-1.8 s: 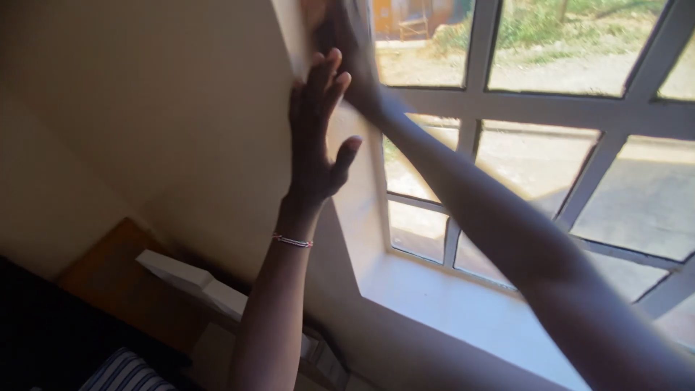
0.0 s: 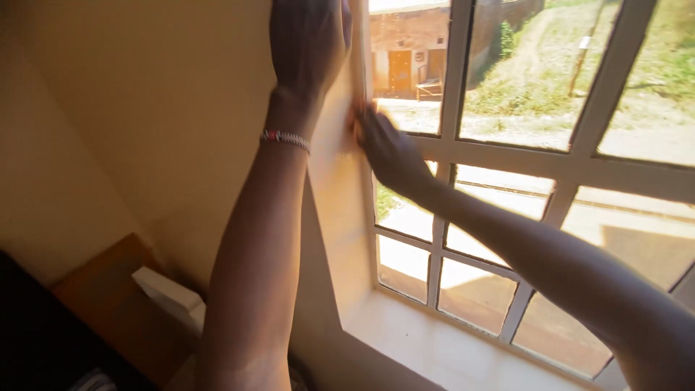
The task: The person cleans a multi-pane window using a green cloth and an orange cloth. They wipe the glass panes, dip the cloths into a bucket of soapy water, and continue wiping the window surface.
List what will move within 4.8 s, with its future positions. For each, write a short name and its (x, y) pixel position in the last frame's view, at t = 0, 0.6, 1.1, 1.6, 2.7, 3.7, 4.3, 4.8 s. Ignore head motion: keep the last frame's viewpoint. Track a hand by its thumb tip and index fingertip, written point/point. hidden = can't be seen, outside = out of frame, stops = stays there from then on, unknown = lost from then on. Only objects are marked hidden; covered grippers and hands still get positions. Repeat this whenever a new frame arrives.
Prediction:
orange cloth: (357, 122) (426, 61) outside outside (686, 166) outside outside outside
right hand: (369, 143)/(363, 115) (392, 150)/(376, 140) (505, 29)/(496, 5) outside (638, 205)/(649, 175) outside outside outside

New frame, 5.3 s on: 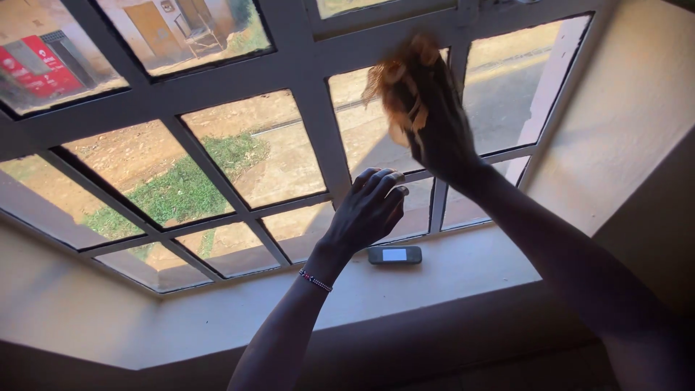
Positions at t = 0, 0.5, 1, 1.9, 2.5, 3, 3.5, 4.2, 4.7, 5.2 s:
orange cloth: (400, 87) (315, 106) (293, 104) (189, 168) (97, 133) (46, 146) (152, 244) (174, 259) (224, 273) (261, 269)
left hand: (400, 203)/(402, 194) (351, 234)/(351, 221) (295, 219)/(294, 212) (171, 221)/(170, 218) (161, 227)/(145, 210) (136, 240)/(119, 225) (156, 264)/(155, 255) (210, 274)/(207, 268) (196, 295)/(196, 291) (236, 289)/(235, 277)
right hand: (401, 124)/(400, 84) (338, 139)/(314, 108) (315, 145)/(280, 124) (211, 178)/(180, 170) (131, 142)/(89, 134) (92, 142)/(28, 138) (169, 245)/(130, 233) (178, 252)/(157, 248) (247, 268)/(224, 265) (282, 270)/(278, 267)

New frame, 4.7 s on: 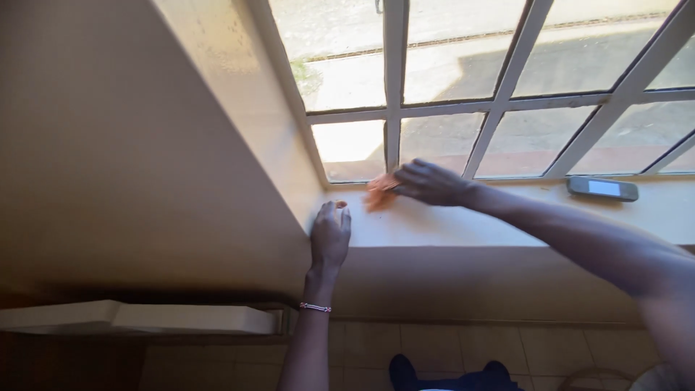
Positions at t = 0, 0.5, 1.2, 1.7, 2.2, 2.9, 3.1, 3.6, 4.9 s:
orange cloth: (380, 192) (415, 195) (482, 167) (596, 159) (666, 144) (581, 180) (609, 169) (663, 171) outside
small dark mobile phone: (603, 189) (603, 189) (603, 189) (603, 189) (622, 192) (574, 189) (587, 193) (620, 203) (620, 203)
left hand: (345, 210)/(342, 207) (393, 211)/(389, 199) (448, 207)/(447, 191) (493, 201)/(491, 189) (573, 213)/(579, 184) (533, 209)/(542, 193) (566, 207)/(564, 182) (638, 206)/(638, 174) outside
right hand: (405, 191)/(383, 184) (439, 200)/(436, 196) (496, 164)/(518, 145) (610, 163)/(634, 142) (659, 145)/(683, 129) (594, 181)/(607, 168) (620, 169)/(634, 154) (668, 182)/(688, 163) outside

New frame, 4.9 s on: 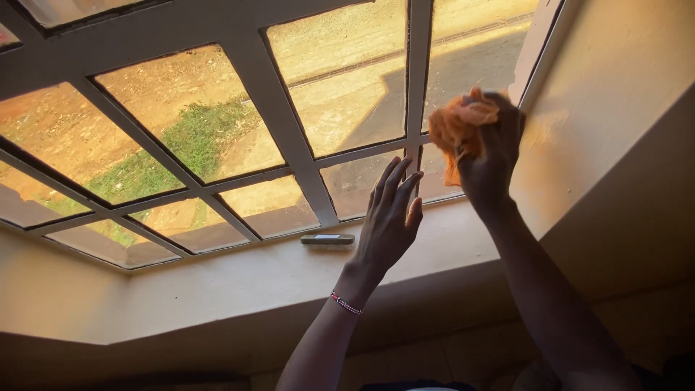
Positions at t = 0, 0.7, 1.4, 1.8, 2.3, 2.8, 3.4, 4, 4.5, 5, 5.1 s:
orange cloth: (460, 128) (481, 39) (348, 116) (324, 118) (374, 114) (411, 117) (402, 60) (395, 72) (402, 117) (396, 67) (394, 71)
left hand: (420, 202)/(419, 171) (371, 157)/(380, 129) (327, 153)/(306, 119) (312, 186)/(306, 164) (332, 187)/(333, 171) (355, 181)/(359, 159) (355, 168)/(358, 145) (360, 161)/(361, 143) (362, 164)/(363, 148) stops
right hand: (465, 126)/(468, 94) (453, 83)/(464, 49) (333, 145)/(310, 126) (309, 135)/(290, 103) (360, 142)/(341, 131) (397, 140)/(387, 122) (384, 87)/(379, 60) (376, 95)/(367, 73) (386, 140)/(375, 121) (380, 88)/(373, 68) (380, 94)/(373, 76)

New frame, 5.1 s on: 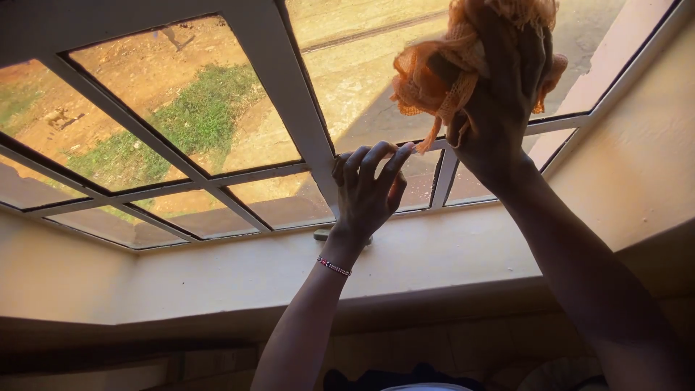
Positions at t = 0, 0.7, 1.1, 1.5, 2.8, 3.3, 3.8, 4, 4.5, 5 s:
orange cloth: (458, 63) (460, 113) (466, 77) (489, 46) (486, 85) (479, 112) (479, 146) (481, 155) (481, 155) (475, 160)
right hand: (435, 89)/(430, 67) (434, 135)/(427, 119) (432, 100)/(431, 75) (453, 68)/(482, 29) (445, 105)/(457, 68) (445, 130)/(453, 102) (458, 161)/(464, 133) (467, 172)/(469, 147) (473, 170)/(473, 147) (466, 168)/(469, 148)

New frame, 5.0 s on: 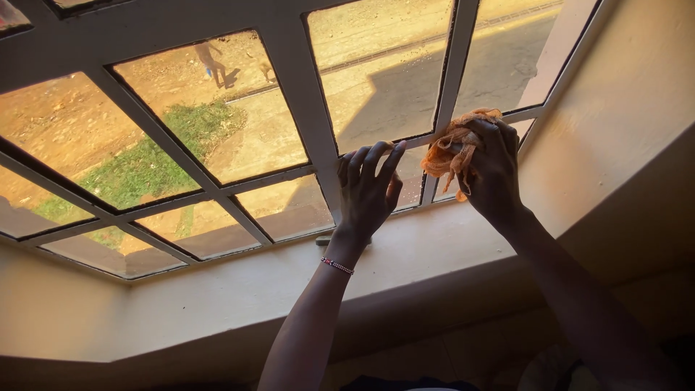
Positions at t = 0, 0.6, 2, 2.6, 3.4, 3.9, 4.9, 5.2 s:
orange cloth: (456, 150) (513, 288) outside outside outside outside (449, 234) (437, 156)
left hand: (391, 173)/(401, 145) (452, 262)/(465, 248) (590, 371)/(578, 373) outside outside outside (412, 274)/(412, 250) (393, 271)/(396, 251)
right hand: (448, 159)/(449, 140) (538, 278)/(535, 261) (597, 386)/(606, 390) outside outside outside (447, 245)/(475, 201) (421, 164)/(451, 147)

